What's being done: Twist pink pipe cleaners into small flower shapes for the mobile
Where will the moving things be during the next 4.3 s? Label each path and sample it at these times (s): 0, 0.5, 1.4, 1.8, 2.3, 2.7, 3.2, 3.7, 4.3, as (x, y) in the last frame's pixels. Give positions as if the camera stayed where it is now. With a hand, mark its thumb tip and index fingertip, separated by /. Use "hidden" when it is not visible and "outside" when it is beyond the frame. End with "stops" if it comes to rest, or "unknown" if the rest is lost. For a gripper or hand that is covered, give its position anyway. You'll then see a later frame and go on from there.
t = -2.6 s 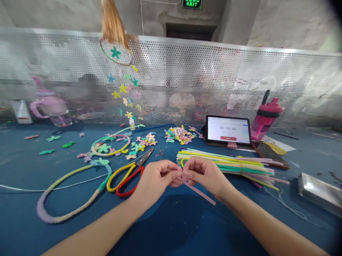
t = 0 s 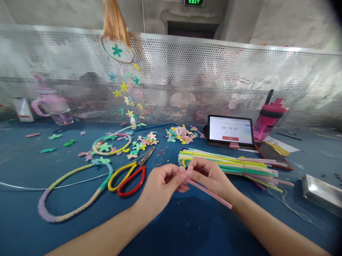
pink pipe cleaner flower: (194, 183) (195, 186) (194, 186) (194, 184) (194, 185) (193, 186) (189, 191) stops

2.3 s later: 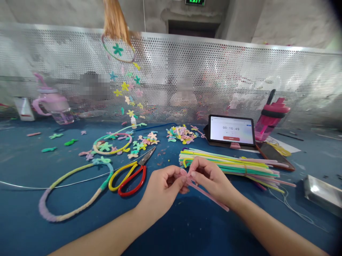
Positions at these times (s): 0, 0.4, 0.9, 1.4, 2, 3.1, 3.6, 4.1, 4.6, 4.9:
pink pipe cleaner flower: (195, 186) (195, 186) (190, 191) (189, 191) (189, 191) (188, 180) (188, 180) (189, 182) (192, 179) (193, 179)
left hand: (189, 176)/(188, 180) (190, 179)/(188, 182) (187, 174)/(185, 180) (188, 174)/(185, 179) (187, 175)/(187, 182) (181, 166)/(186, 163) (182, 167)/(181, 164) (184, 168)/(179, 171) (189, 171)/(186, 173) (192, 174)/(187, 177)

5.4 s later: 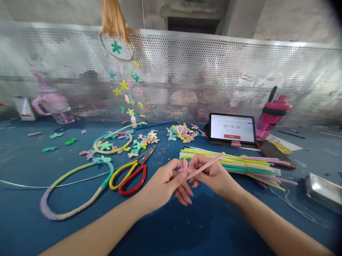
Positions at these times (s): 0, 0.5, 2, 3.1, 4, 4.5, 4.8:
pink pipe cleaner flower: (192, 175) (189, 171) (191, 166) (190, 168) (191, 171) stops
left hand: (190, 171)/(189, 177) (187, 168)/(185, 175) (188, 173)/(185, 174) (190, 180)/(186, 179) (190, 184)/(187, 179) (192, 184)/(187, 179) (192, 181)/(188, 180)
right hand: (187, 174)/(191, 172) (186, 177)/(186, 169) (188, 170)/(188, 175) (187, 169)/(188, 178) (188, 171)/(190, 178) stops

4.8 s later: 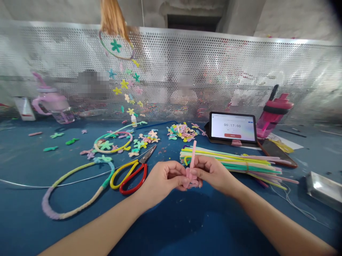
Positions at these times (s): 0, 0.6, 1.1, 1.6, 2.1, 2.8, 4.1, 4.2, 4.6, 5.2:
left hand: (193, 180)/(189, 179) (190, 177)/(187, 177) (192, 180)/(185, 176) (192, 176)/(185, 175) (191, 179)/(185, 176) (191, 178)/(183, 173) (191, 180)/(189, 178) (191, 180)/(189, 180) (190, 180)/(189, 173) (189, 178)/(187, 175)

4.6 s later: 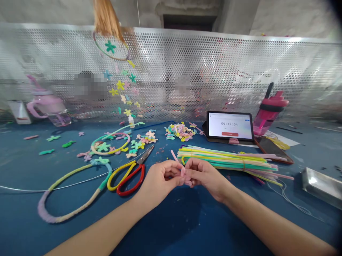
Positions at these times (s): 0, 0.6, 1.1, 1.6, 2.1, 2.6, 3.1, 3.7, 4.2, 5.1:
left hand: (186, 180)/(185, 172) (185, 177)/(184, 174) (183, 176)/(182, 175) (181, 175)/(182, 174) (182, 177)/(184, 172) (185, 176)/(186, 173) (185, 172)/(183, 179) (184, 169)/(184, 174) (185, 171)/(186, 174) (184, 176)/(188, 183)
right hand: (182, 171)/(188, 173) (181, 176)/(183, 174) (182, 174)/(182, 174) (181, 174)/(181, 175) (184, 171)/(184, 175) (184, 169)/(187, 172) (183, 170)/(184, 173) (184, 172)/(185, 171) (185, 169)/(188, 171) (185, 169)/(188, 170)

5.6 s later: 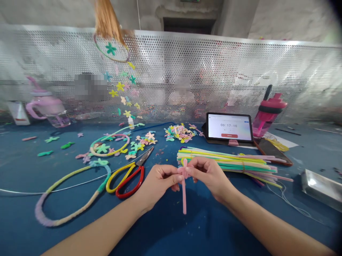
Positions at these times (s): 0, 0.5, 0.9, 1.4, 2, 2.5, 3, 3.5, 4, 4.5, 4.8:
left hand: (185, 177)/(185, 179) (184, 177)/(183, 180) (183, 181)/(181, 183) (186, 178)/(184, 180) (185, 175)/(181, 180) (181, 178)/(184, 170) (185, 177)/(179, 167) (183, 174)/(179, 173) (183, 170)/(177, 173) stops
right hand: (185, 170)/(188, 173) (185, 168)/(188, 172) (184, 174)/(186, 178) (182, 175)/(186, 178) (182, 171)/(183, 180) (183, 171)/(186, 180) (179, 178)/(183, 185) (184, 166)/(182, 178) (182, 173)/(185, 174) (184, 170)/(187, 174) (183, 170)/(188, 174)

